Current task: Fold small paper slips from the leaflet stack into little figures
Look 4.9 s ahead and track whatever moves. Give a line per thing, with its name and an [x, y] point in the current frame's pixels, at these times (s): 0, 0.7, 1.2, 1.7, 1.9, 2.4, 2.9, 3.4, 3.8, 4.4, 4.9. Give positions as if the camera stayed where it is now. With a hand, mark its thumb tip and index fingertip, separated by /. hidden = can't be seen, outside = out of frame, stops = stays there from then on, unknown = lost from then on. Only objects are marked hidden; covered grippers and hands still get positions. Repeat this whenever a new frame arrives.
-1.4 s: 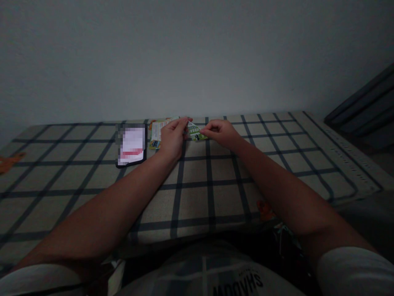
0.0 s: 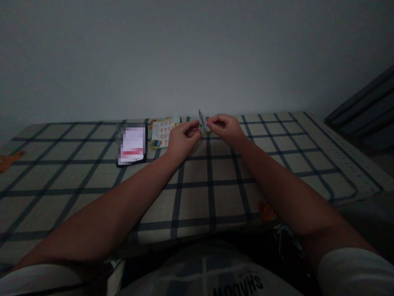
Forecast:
folded green and white paper slip: [203, 123] [204, 134] [204, 134] [199, 135] [200, 139] [208, 145] [210, 148] [209, 149] [210, 149] [213, 148] [208, 145]
left hand: [202, 132]/[202, 123] [204, 131]/[202, 131] [203, 127]/[199, 118] [202, 131]/[197, 125] [205, 132]/[202, 127] [210, 157]/[211, 152] [205, 155]/[208, 153] [203, 150]/[206, 151] [203, 152]/[205, 151] [203, 154]/[211, 149] [205, 166]/[214, 156]
right hand: [206, 124]/[208, 126] [208, 125]/[210, 125] [204, 124]/[206, 122] [204, 144]/[201, 136] [209, 142]/[206, 142] [216, 154]/[211, 151] [217, 154]/[213, 154] [217, 151]/[215, 153] [221, 151]/[217, 153] [220, 146]/[215, 147] [220, 146]/[215, 146]

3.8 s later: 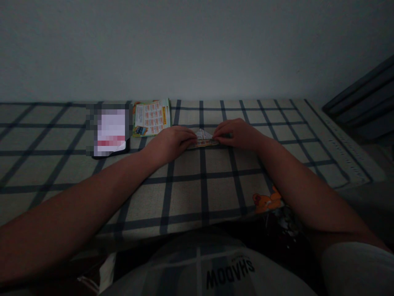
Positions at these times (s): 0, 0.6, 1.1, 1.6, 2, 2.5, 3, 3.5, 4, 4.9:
left hand: [195, 141]/[198, 140] [195, 144]/[205, 139] [198, 157]/[208, 147] [200, 156]/[208, 146] [199, 157]/[209, 145] [198, 153]/[207, 137] [200, 154]/[208, 137] stops
right hand: [215, 140]/[211, 143] [215, 135]/[209, 136] [215, 135]/[209, 135] [210, 132]/[210, 136] [210, 134]/[211, 137] [211, 135]/[209, 132] [209, 135]/[207, 136] [212, 140]/[208, 139] [215, 142]/[216, 145] [214, 137]/[209, 136]

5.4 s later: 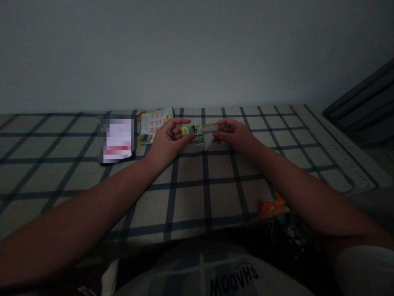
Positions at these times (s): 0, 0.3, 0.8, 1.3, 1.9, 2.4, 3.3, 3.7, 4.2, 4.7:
folded green and white paper slip: [202, 134] [200, 137] [201, 140] [200, 139] [201, 144] [204, 143] [202, 143] [205, 143] [205, 148] [204, 147]
left hand: [195, 135]/[190, 123] [204, 141]/[200, 140] [205, 142]/[202, 137] [201, 138]/[195, 141] [203, 141]/[201, 136] [200, 138]/[200, 132] [203, 143]/[199, 132] [204, 139]/[203, 140] [206, 145]/[203, 147] [204, 144]/[204, 146]
right hand: [212, 135]/[214, 130] [209, 141]/[216, 136] [206, 141]/[212, 139] [209, 137]/[206, 134] [212, 140]/[206, 135] [217, 141]/[210, 140] [211, 140]/[209, 137] [212, 138]/[209, 136] [207, 145]/[205, 143] [207, 143]/[206, 144]

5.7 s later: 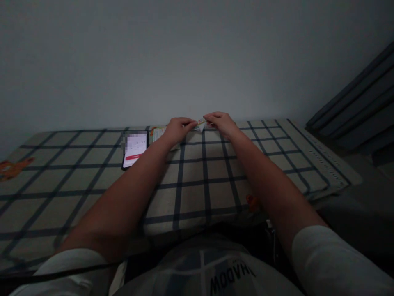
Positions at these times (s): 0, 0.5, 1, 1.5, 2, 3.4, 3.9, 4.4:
right hand: [202, 117]/[203, 119] [206, 115]/[205, 122] [205, 117]/[205, 120] [198, 124]/[200, 125] [197, 130]/[198, 132] [197, 126]/[199, 125] [200, 126]/[201, 124] [196, 127]/[198, 124]

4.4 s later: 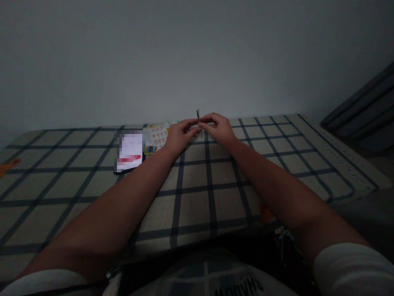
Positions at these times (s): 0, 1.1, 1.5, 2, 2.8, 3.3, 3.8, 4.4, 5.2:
folded green and white paper slip: [198, 121] [194, 124] [196, 126] [197, 126] [199, 123] [200, 124] [199, 127] [199, 128] [202, 131]
left hand: [201, 130]/[199, 121] [191, 128]/[194, 112] [195, 130]/[197, 113] [194, 119]/[194, 120] [196, 124]/[195, 120] [199, 126]/[197, 125] [199, 128]/[197, 122] [198, 126]/[200, 123] [201, 128]/[202, 126]
right hand: [198, 125]/[200, 122] [199, 128]/[196, 129] [204, 126]/[196, 123] [204, 128]/[196, 127] [200, 125]/[201, 124] [202, 126]/[203, 128] [207, 129]/[200, 128] [199, 122]/[202, 122] [201, 124]/[204, 126]

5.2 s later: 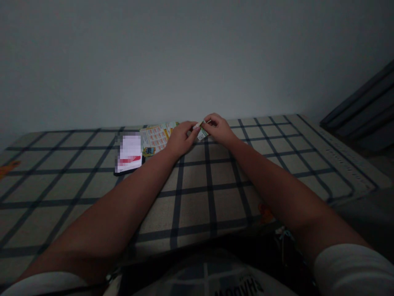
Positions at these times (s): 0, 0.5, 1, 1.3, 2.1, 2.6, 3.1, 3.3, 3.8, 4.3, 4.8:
folded green and white paper slip: [201, 132] [199, 122] [199, 124] [200, 129] [196, 130] [196, 129] [198, 128] [203, 124] [203, 129] [201, 126] [201, 130]
left hand: [200, 128]/[201, 127] [198, 127]/[199, 128] [195, 130]/[197, 125] [197, 128]/[199, 123] [193, 128]/[190, 130] [195, 123]/[192, 125] [192, 133]/[198, 124] [198, 132]/[199, 124] [201, 128]/[201, 124] [199, 124]/[198, 124] [201, 125]/[200, 128]
right hand: [201, 124]/[204, 126] [202, 125]/[201, 121] [204, 126]/[203, 125] [204, 129]/[200, 129] [200, 132]/[198, 130] [200, 131]/[196, 130] [202, 130]/[197, 128] [202, 126]/[200, 126] [201, 124]/[203, 127] [203, 122]/[204, 122] [199, 123]/[205, 126]

